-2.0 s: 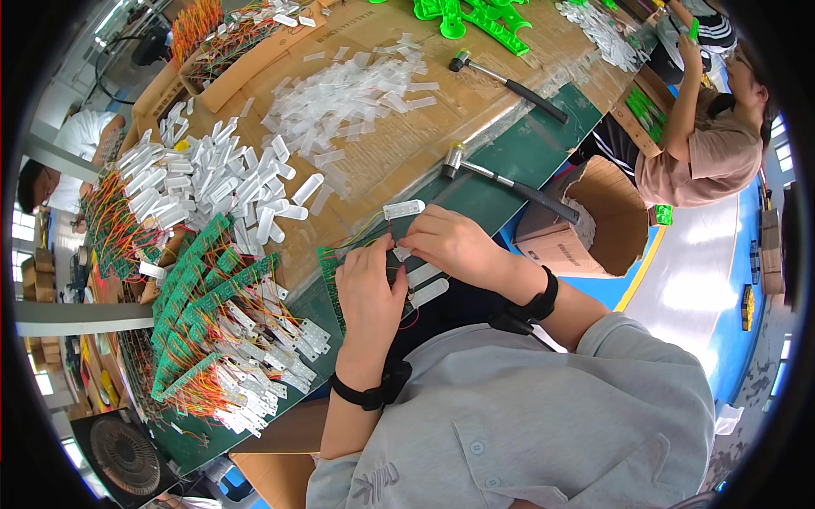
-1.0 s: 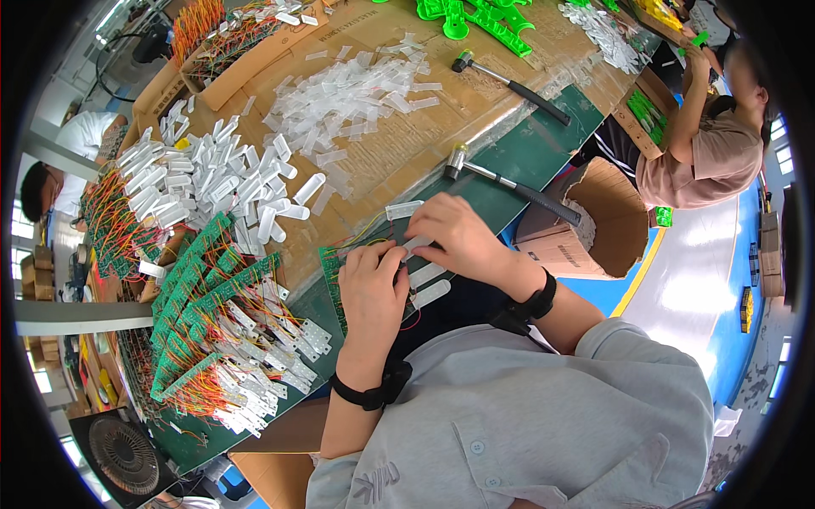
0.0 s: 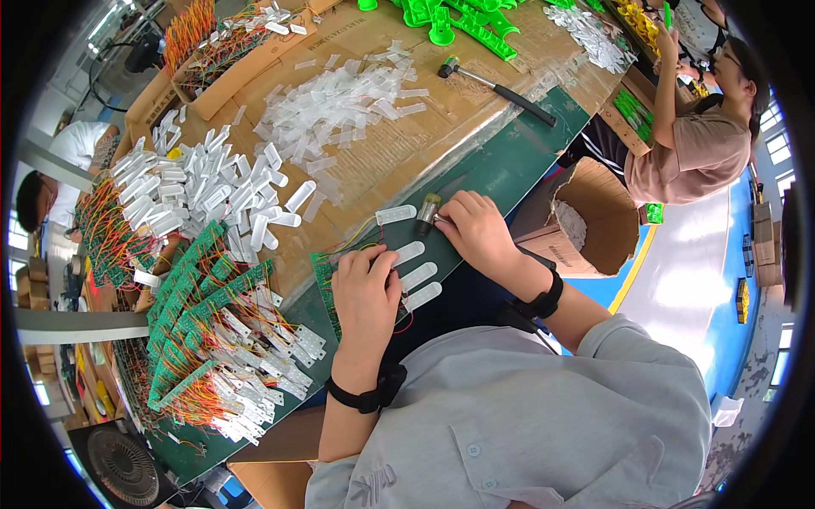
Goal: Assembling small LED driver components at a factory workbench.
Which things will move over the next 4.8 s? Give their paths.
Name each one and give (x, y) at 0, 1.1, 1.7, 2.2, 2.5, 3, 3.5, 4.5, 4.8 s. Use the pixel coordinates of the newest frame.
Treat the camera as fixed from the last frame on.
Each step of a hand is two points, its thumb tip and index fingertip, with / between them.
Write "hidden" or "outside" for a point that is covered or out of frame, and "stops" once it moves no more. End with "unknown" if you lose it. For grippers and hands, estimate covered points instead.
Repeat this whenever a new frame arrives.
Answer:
small mallet with black handle and yellow tip: (469, 234) (456, 252) (457, 254) (475, 249) (471, 238) (456, 253) (482, 218) (505, 187) (505, 187)
left hand: (392, 276)/(392, 256) (394, 275)/(392, 257) (393, 275)/(391, 258) (393, 275)/(391, 258) (393, 276)/(389, 257) (393, 276)/(373, 245) (391, 276)/(380, 248) (390, 272)/(389, 256) (391, 271)/(391, 256)
right hand: (439, 225)/(445, 220) (414, 260)/(426, 234) (416, 252)/(428, 240) (433, 249)/(441, 241) (427, 239)/(439, 232) (407, 260)/(415, 251) (437, 209)/(443, 199) (407, 200)/(410, 191) (412, 242)/(405, 222)

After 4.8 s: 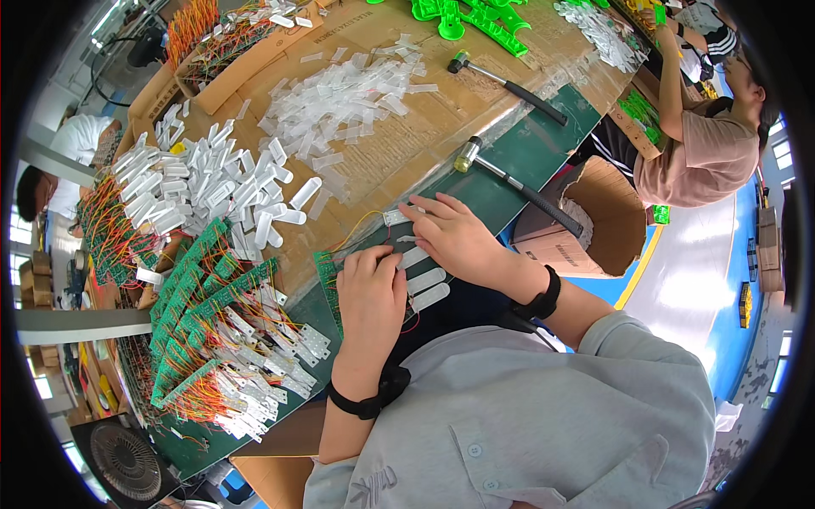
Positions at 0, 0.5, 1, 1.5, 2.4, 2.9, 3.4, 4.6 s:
small mallet with black handle and yellow tip: (517, 186) (517, 186) (517, 186) (517, 186) (517, 186) (517, 186) (517, 186) (483, 244)
left hand: (398, 271)/(398, 257) (377, 249)/(375, 234) (384, 253)/(384, 236) (391, 261)/(386, 227) (391, 260)/(384, 223) (392, 261)/(384, 226) (393, 261)/(393, 241) (393, 260)/(392, 239)
right hand: (419, 242)/(413, 221) (415, 261)/(411, 245) (416, 265)/(411, 247) (421, 254)/(420, 243) (418, 244)/(416, 237) (417, 245)/(415, 232) (419, 245)/(416, 234) (450, 241)/(442, 217)

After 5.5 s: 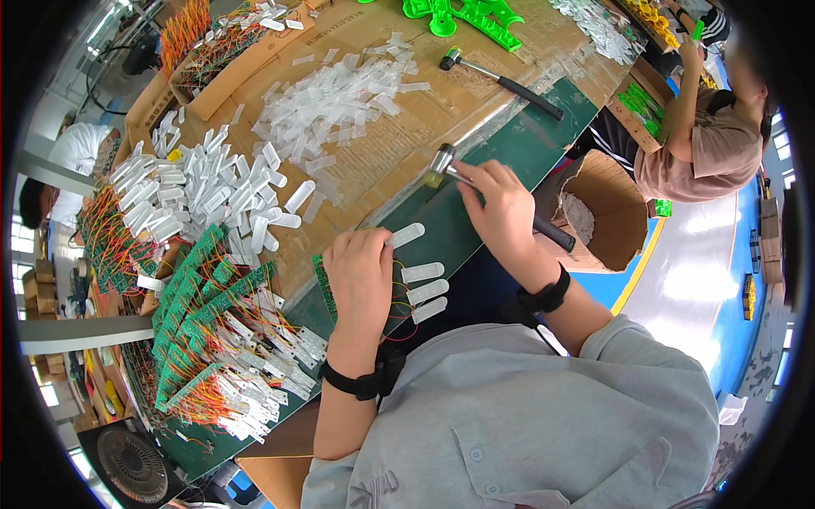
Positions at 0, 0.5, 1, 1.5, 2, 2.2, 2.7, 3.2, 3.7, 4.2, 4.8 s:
green circuit strip with wired, housed LEDs: (326, 290) (326, 290) (326, 290) (330, 314) (176, 152) (190, 61) (230, 51) stops
green circuit strip with wired bare LED boards: (228, 298) (228, 298) (228, 298) (228, 298) (228, 298) (228, 298) (228, 298) (228, 298) (227, 301) (223, 267) (327, 265)
left hand: (388, 249)/(386, 235) (387, 261)/(390, 241) (352, 285)/(340, 262) (324, 328)/(308, 315) (152, 168)/(160, 159) (164, 71)/(173, 58) (202, 91)/(210, 87) (209, 323)/(199, 306) (225, 311)/(211, 297) (221, 313)/(206, 317) (320, 288)/(316, 300)
right hand: (466, 186)/(459, 168) (437, 241)/(418, 229) (434, 241)/(416, 232) (434, 235)/(428, 218) (434, 245)/(429, 235) (436, 253)/(430, 243) (434, 265)/(429, 252) (440, 244)/(435, 238) (443, 236)/(439, 233) (444, 236)/(440, 233) (400, 163)/(391, 157)

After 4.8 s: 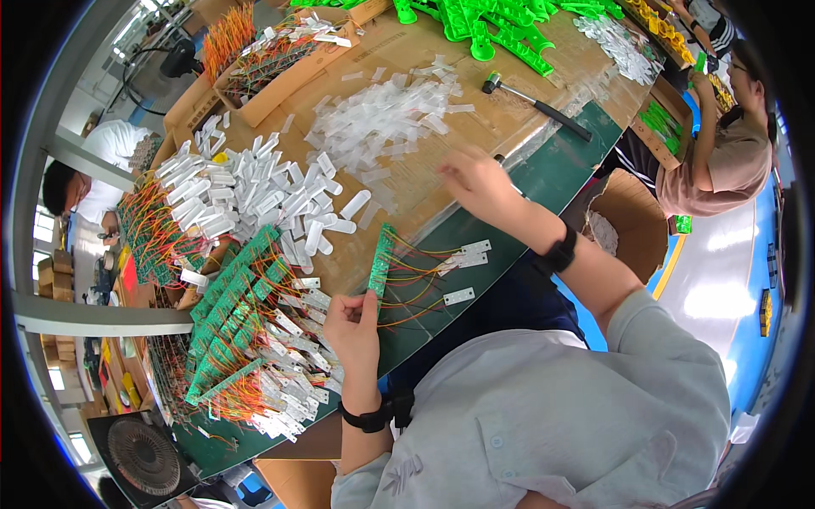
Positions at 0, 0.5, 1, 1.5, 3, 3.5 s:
green circuit strip with wired bare LED boards: (379, 270) (346, 297) (360, 310) (353, 303) stops
handful of white plastic housings: hidden (308, 213) (386, 196) (451, 199) (465, 202) (465, 202)
left hand: (369, 292)/(365, 303) (347, 314)/(349, 328) (365, 321)/(359, 328) (430, 304)/(420, 300) (431, 305)/(420, 294) (423, 300)/(416, 292)
right hand: (450, 179)/(441, 173) (311, 229)/(300, 210) (389, 200)/(385, 186) (455, 226)/(444, 205) (435, 278)/(428, 289) (434, 296)/(428, 287)

